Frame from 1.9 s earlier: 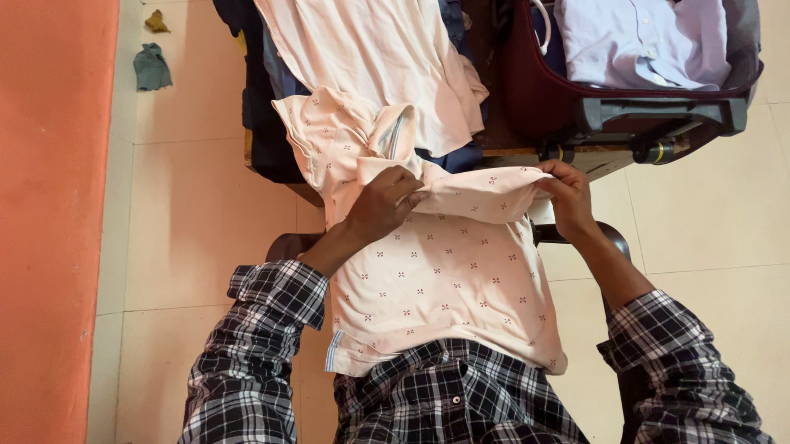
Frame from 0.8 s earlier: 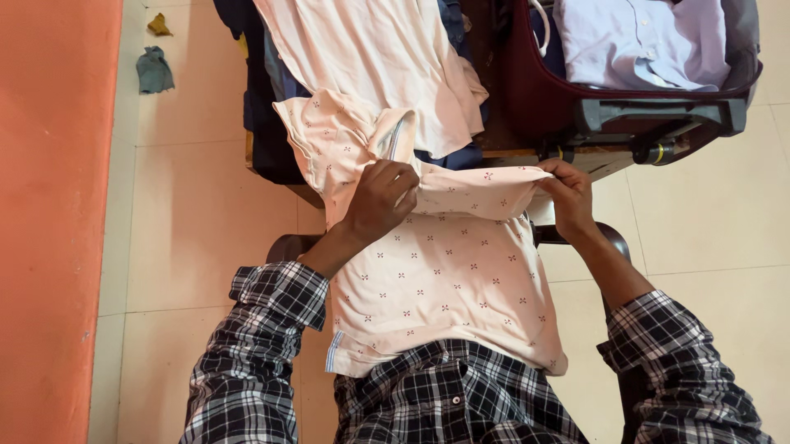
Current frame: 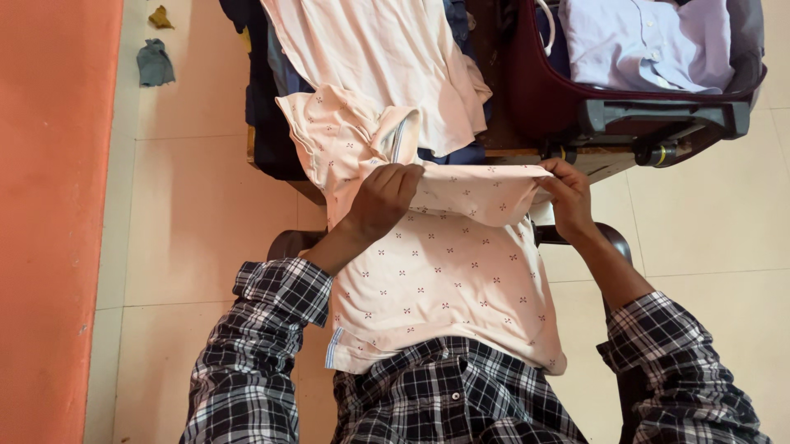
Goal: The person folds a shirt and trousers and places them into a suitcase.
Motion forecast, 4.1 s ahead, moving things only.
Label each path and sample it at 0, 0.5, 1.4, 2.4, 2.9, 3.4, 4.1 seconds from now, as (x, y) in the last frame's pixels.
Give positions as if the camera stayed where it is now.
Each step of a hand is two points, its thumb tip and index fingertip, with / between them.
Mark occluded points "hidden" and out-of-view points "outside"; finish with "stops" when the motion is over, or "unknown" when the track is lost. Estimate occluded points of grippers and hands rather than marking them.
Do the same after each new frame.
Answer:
peach patterned polo shirt: (434, 253) (436, 249) (434, 249) (431, 247) (432, 243) (452, 167) (540, 25)
left hand: (413, 182)/(418, 167) (405, 163)/(404, 151) (392, 158)/(390, 151) (337, 118)/(346, 123) (297, 64)/(309, 84) unknown
right hand: (542, 177)/(533, 175) (518, 202)/(516, 179) (560, 164)/(574, 169) (500, 219)/(505, 217) (531, 277)/(528, 261) (610, 208)/(597, 210) (714, 186)/(709, 181)

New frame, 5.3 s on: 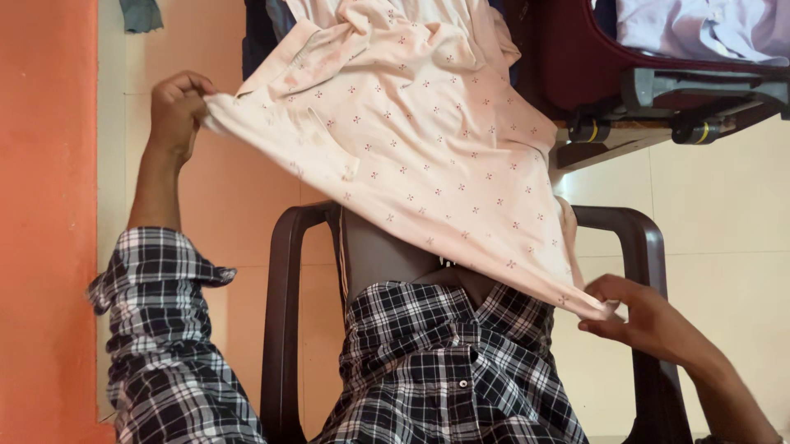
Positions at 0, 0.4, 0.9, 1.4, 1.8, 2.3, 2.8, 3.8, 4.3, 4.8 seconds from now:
peach patterned polo shirt: (426, 154) (423, 160) (431, 123) (434, 112) (440, 111) (431, 141) (423, 141) (411, 162) (430, 128) (423, 128)
left hand: (206, 107)/(214, 93) (241, 154)/(240, 142) (244, 24)/(244, 19) (214, 31)/(224, 35) (195, 38)/(207, 44) (182, 82)/(192, 80) (197, 99)/(207, 103) (183, 113)/(194, 117) (213, 45)/(225, 49) (240, 81)/(244, 86)
right hand: (583, 325)/(593, 308) (603, 318)/(606, 313) (634, 246)/(627, 251) (716, 214)/(686, 192) (711, 177)/(682, 157) (726, 241)/(696, 235) (576, 275)/(587, 277) (573, 325)/(566, 302) (634, 208)/(636, 199) (558, 192)/(561, 171)

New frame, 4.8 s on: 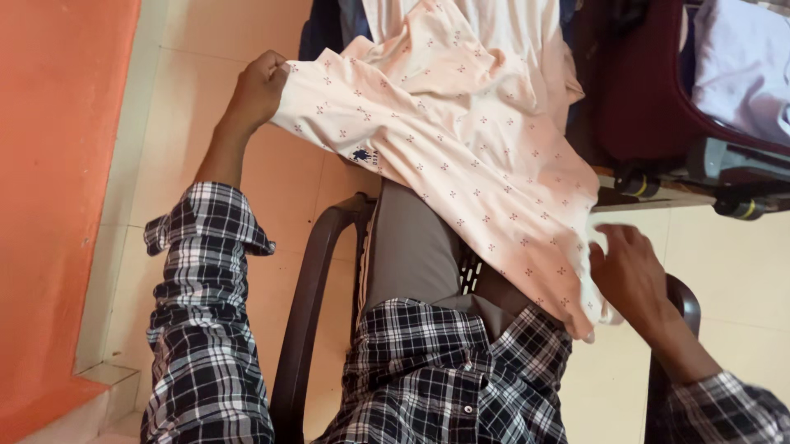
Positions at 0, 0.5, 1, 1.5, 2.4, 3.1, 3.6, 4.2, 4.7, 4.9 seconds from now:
peach patterned polo shirt: (463, 148) (450, 137) (445, 139) (461, 138) (462, 158) (467, 166) (471, 172) (462, 162) (447, 174) (446, 174)
left hand: (286, 66)/(288, 72) (285, 76)/(297, 79) (282, 87)/(293, 94) (311, 111)/(304, 109) (299, 72)/(289, 70) (299, 77)/(293, 78) (346, 109)/(344, 86) (422, 158)/(401, 98) stops
right hand: (591, 245)/(598, 225) (382, 91)/(397, 101) (420, 90)/(409, 63) (455, 93)/(463, 89) (528, 279)/(512, 266) (620, 331)/(599, 317) (562, 171)/(568, 173) (516, 47)/(514, 23) (460, 76)/(470, 86) (439, 101)/(461, 103)

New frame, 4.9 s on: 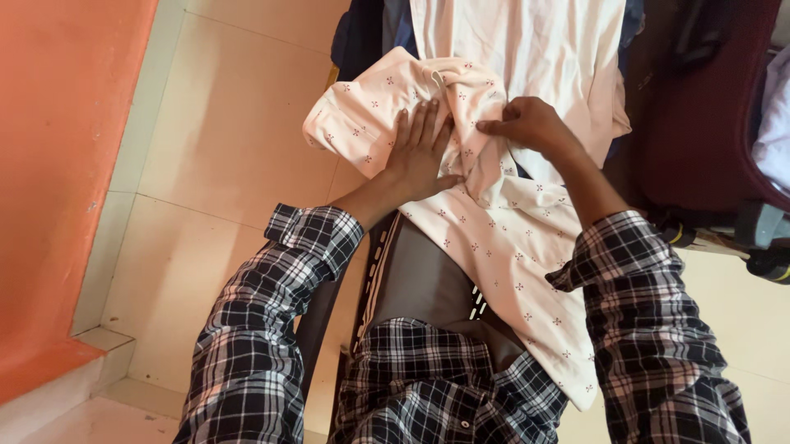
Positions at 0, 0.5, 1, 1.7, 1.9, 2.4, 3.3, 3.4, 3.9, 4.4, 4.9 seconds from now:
peach patterned polo shirt: (481, 197) (483, 183) (481, 178) (459, 190) (475, 182) (481, 190) (501, 228) (499, 227) (506, 227) (501, 225) (483, 220)
left hand: (461, 180)/(447, 114) (466, 176)/(461, 116) (453, 159)/(451, 108) (447, 145)/(429, 104) (413, 113)/(400, 104) (391, 84)/(382, 70) (442, 168)/(442, 157) (441, 169)/(442, 157) (432, 157)/(435, 146) (424, 181)/(432, 168) (394, 185)/(412, 163)
right hand: (485, 122)/(507, 127) (532, 23)/(548, 14) (499, 68)/(528, 68) (442, 112)/(442, 83) (408, 165)/(406, 132) (456, 202)/(449, 188) (606, 268)/(613, 250) (603, 259)/(611, 226) (654, 301)/(656, 287) (639, 354)/(641, 344) (615, 372)/(612, 354)

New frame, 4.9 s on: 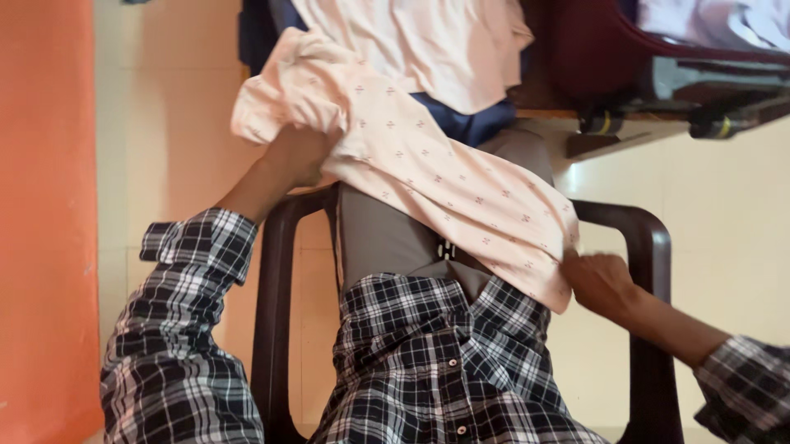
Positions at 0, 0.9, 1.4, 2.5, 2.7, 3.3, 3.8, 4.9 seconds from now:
peach patterned polo shirt: (413, 166) (402, 161) (399, 160) (402, 160) (375, 139) (352, 123) (357, 121) (294, 92)
left hand: (319, 158)/(329, 133) (293, 41)/(277, 30) (530, 312)/(537, 276) (512, 257)/(512, 247) (433, 205)/(439, 203) (387, 179)/(361, 164) (365, 180)/(354, 165) (311, 132)/(326, 136)
right hand: (583, 273)/(576, 259) (542, 211)/(556, 192) (548, 204)/(555, 203) (572, 174)/(560, 152) (505, 133)/(501, 132) (466, 185)/(449, 167) (448, 199)/(434, 177) (285, 50)/(244, 36)

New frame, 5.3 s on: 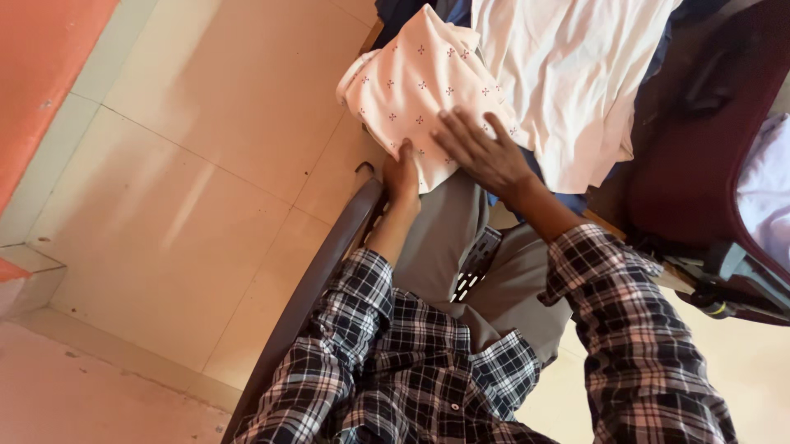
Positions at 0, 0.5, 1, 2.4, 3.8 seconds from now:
peach patterned polo shirt: (422, 101) (499, 62) (535, 271) (538, 323) outside
left hand: (407, 143)/(402, 141) (456, 138)/(438, 137) (511, 283)/(521, 278) (512, 302)/(503, 259) outside
right hand: (465, 150)/(437, 125) (556, 59)/(558, 40) (557, 323)/(550, 310) (577, 341)/(598, 325) outside

